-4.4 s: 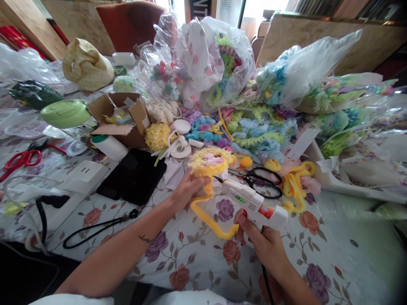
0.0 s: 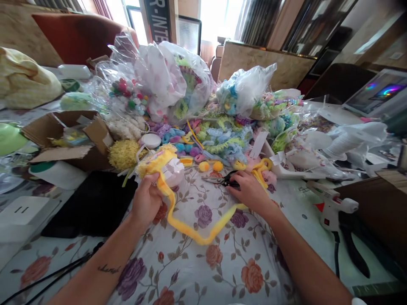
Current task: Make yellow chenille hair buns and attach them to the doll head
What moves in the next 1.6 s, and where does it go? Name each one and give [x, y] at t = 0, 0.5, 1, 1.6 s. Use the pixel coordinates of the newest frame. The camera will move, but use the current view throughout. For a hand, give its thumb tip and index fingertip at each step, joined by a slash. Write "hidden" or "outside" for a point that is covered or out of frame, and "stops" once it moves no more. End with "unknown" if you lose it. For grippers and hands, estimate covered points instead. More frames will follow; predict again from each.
doll head with yellow chenille hair and trailing stem: hidden [166, 168] [172, 171] [191, 187]
yellow chenille bun: [218, 166] hidden hidden [226, 175]
right hand: [227, 184]/[229, 183] [201, 168]/[198, 164] [210, 163]/[208, 164] [210, 179]/[212, 182]

